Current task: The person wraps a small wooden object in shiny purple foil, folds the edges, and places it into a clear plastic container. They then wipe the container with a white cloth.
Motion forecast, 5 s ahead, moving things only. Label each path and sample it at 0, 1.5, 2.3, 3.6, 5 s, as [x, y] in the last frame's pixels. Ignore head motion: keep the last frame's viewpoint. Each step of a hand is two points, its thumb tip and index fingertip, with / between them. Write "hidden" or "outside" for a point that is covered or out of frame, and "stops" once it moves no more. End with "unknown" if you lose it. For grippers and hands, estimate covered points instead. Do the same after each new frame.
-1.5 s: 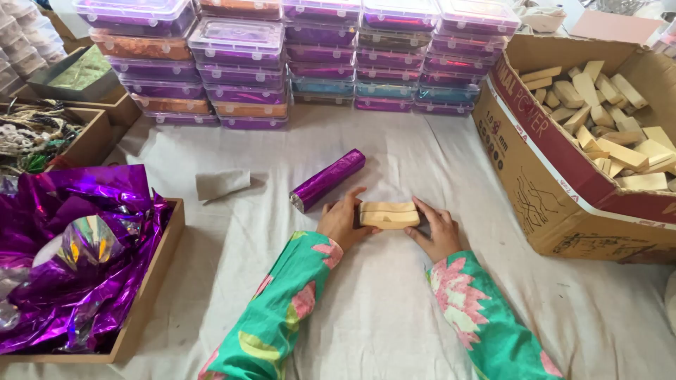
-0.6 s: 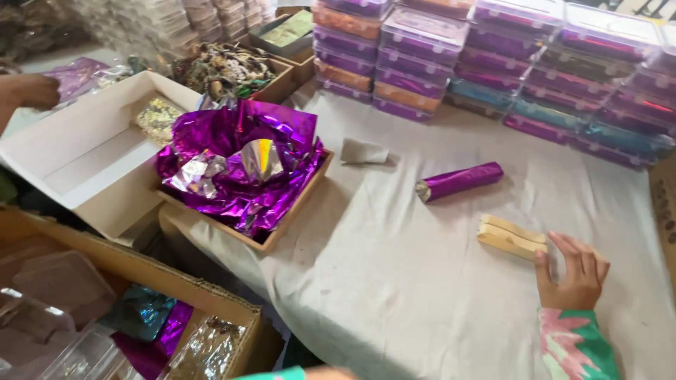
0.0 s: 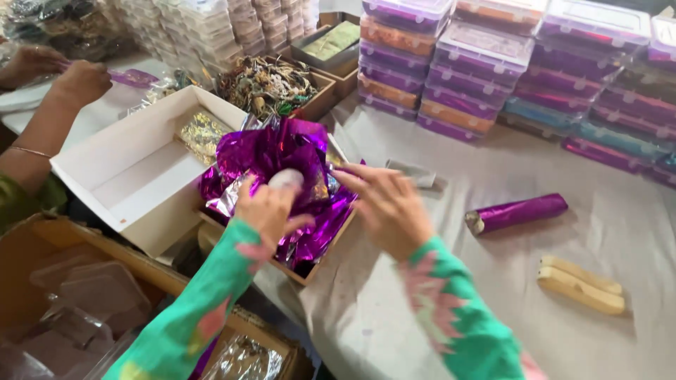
purple and silver foil sheet: hidden [324, 202] [386, 121] [669, 245] [634, 220]
smooth oval stone: [285, 184] [295, 173] [293, 181] [299, 201] [299, 201]
left hand: [312, 223]/[291, 184] [296, 201]/[297, 149] [300, 200]/[289, 153] [629, 239]/[622, 206] [636, 172]/[604, 141]
right hand: [358, 207]/[343, 174] [325, 230]/[316, 209] [426, 145]/[435, 141] outside [674, 255]/outside

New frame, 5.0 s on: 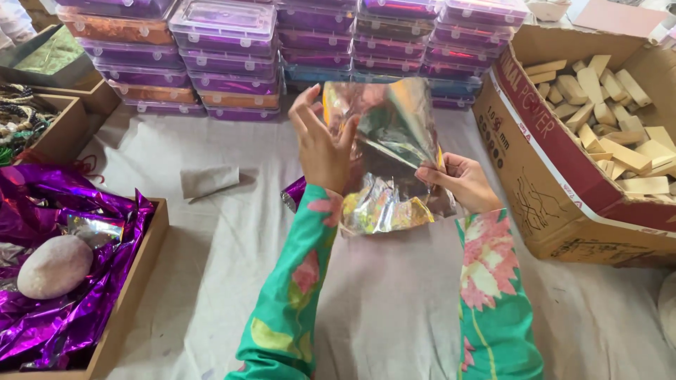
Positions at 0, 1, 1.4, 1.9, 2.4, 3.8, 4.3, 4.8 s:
purple and silver foil sheet: [382, 156] [383, 167] [380, 177] [363, 172] [361, 178] [377, 198] stops
left hand: [357, 118]/[325, 97] [375, 219]/[374, 212] [365, 214]/[362, 209] [357, 210]/[354, 205] [356, 208]/[350, 203] [358, 239]/[346, 198] [346, 245]/[347, 191] [370, 251]/[358, 203]
right hand: [422, 171]/[427, 170] [423, 179]/[427, 182] [428, 220]/[419, 197] [380, 242]/[379, 194] [384, 241]/[383, 198] [384, 231]/[381, 197] [393, 242]/[384, 211] [401, 248]/[389, 214]

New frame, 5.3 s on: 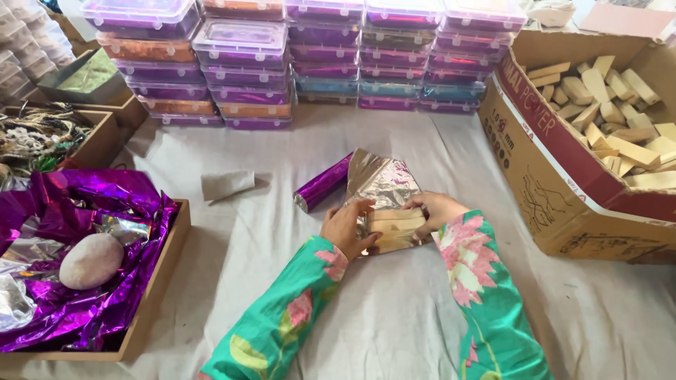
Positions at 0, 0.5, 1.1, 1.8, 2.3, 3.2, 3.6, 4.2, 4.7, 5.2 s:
purple and silver foil sheet: [387, 195] [388, 199] [386, 196] [387, 190] [388, 194] [392, 199] [393, 205] [388, 213] [396, 212] [395, 213]
left hand: [378, 237]/[369, 203] [369, 249]/[361, 194] [387, 264]/[381, 240] [377, 242]/[379, 234] [382, 238]/[387, 213] [381, 228]/[384, 217] [378, 218]/[379, 212] [368, 204]/[367, 192] [381, 228]/[380, 222] [376, 220]/[377, 222]
right hand: [416, 238]/[404, 208] [418, 239]/[407, 212] [419, 237]/[409, 209] [409, 230]/[407, 207] [420, 233]/[408, 208] [419, 230]/[411, 214] [416, 222]/[413, 216] [414, 218]/[411, 219] [417, 217]/[415, 218] [413, 215]/[401, 202]

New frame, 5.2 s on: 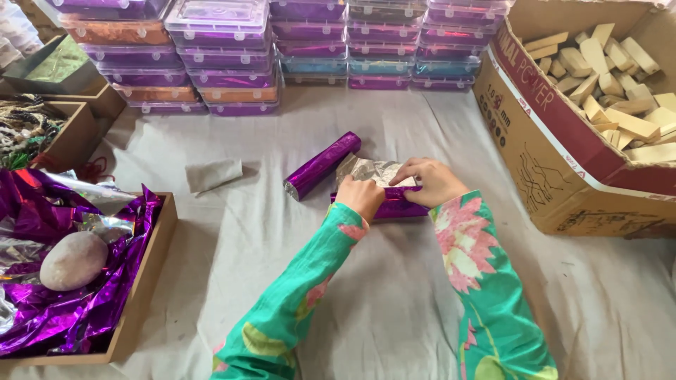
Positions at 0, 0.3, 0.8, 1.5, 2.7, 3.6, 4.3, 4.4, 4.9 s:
purple and silver foil sheet: [388, 194] [383, 193] [381, 195] [375, 202] [378, 200] [385, 200] [383, 200] stops
left hand: [368, 203]/[369, 204] [366, 208]/[365, 197] [374, 217]/[369, 193] [365, 180]/[367, 161] [367, 188]/[375, 153] [384, 210]/[371, 194] [376, 218]/[373, 186] [377, 218]/[372, 189] [372, 206]/[347, 188]
right hand: [406, 196]/[393, 182] [398, 216]/[386, 184] [398, 217]/[388, 190] [397, 218]/[389, 191] [400, 215]/[388, 159] [392, 193]/[393, 183] [394, 201]/[393, 182] stops

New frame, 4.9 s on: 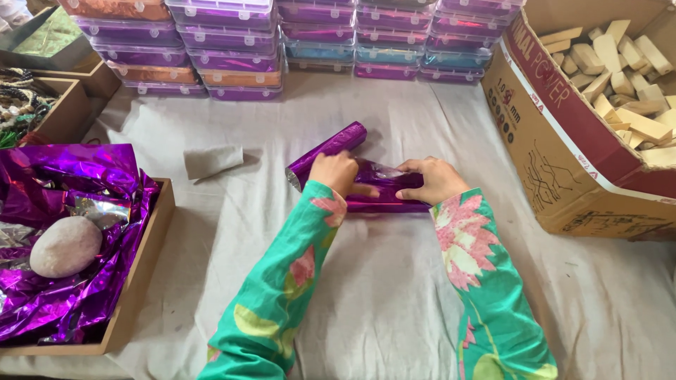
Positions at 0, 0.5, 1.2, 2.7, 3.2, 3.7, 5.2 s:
purple and silver foil sheet: [384, 192] [387, 197] [394, 194] [390, 192] [386, 185] [373, 188] [358, 177]
left hand: [377, 199]/[352, 180] [377, 181]/[371, 179] [378, 202]/[374, 189] [374, 191]/[377, 186] [374, 200]/[376, 181] [360, 198]/[364, 180] [351, 190]/[339, 176]
right hand: [399, 196]/[399, 171] [401, 197]/[400, 180] [401, 203]/[401, 184] [399, 194]/[398, 179] [417, 175]/[419, 157] [422, 162]/[423, 142] [415, 159]/[418, 146]

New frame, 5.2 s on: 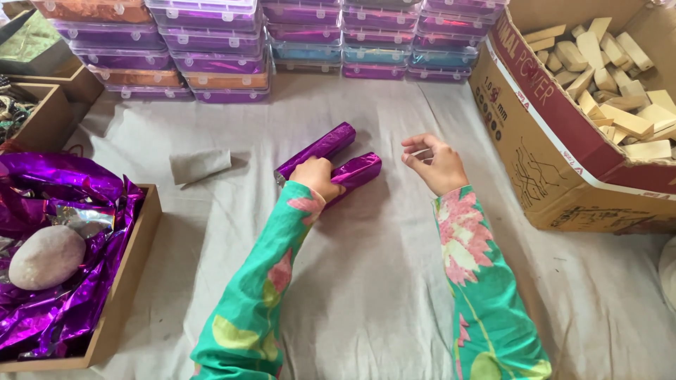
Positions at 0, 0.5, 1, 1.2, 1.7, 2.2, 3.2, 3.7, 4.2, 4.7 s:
purple and silver foil sheet: [348, 177] [347, 176] [341, 173] [338, 171] [324, 180] stops
left hand: [341, 190]/[329, 177] [330, 185]/[322, 153] [318, 171]/[322, 167] [313, 179]/[315, 173] [292, 160]/[301, 146] [293, 160]/[302, 146] outside/[445, 378] outside/[367, 367] unknown
right hand: [404, 158]/[406, 145] [393, 168]/[393, 157] [365, 202]/[361, 185] [360, 207]/[357, 185] [345, 224]/[337, 198] [339, 226]/[337, 194] outside outside/[424, 309] [267, 305]/[247, 259] [268, 305]/[244, 260]

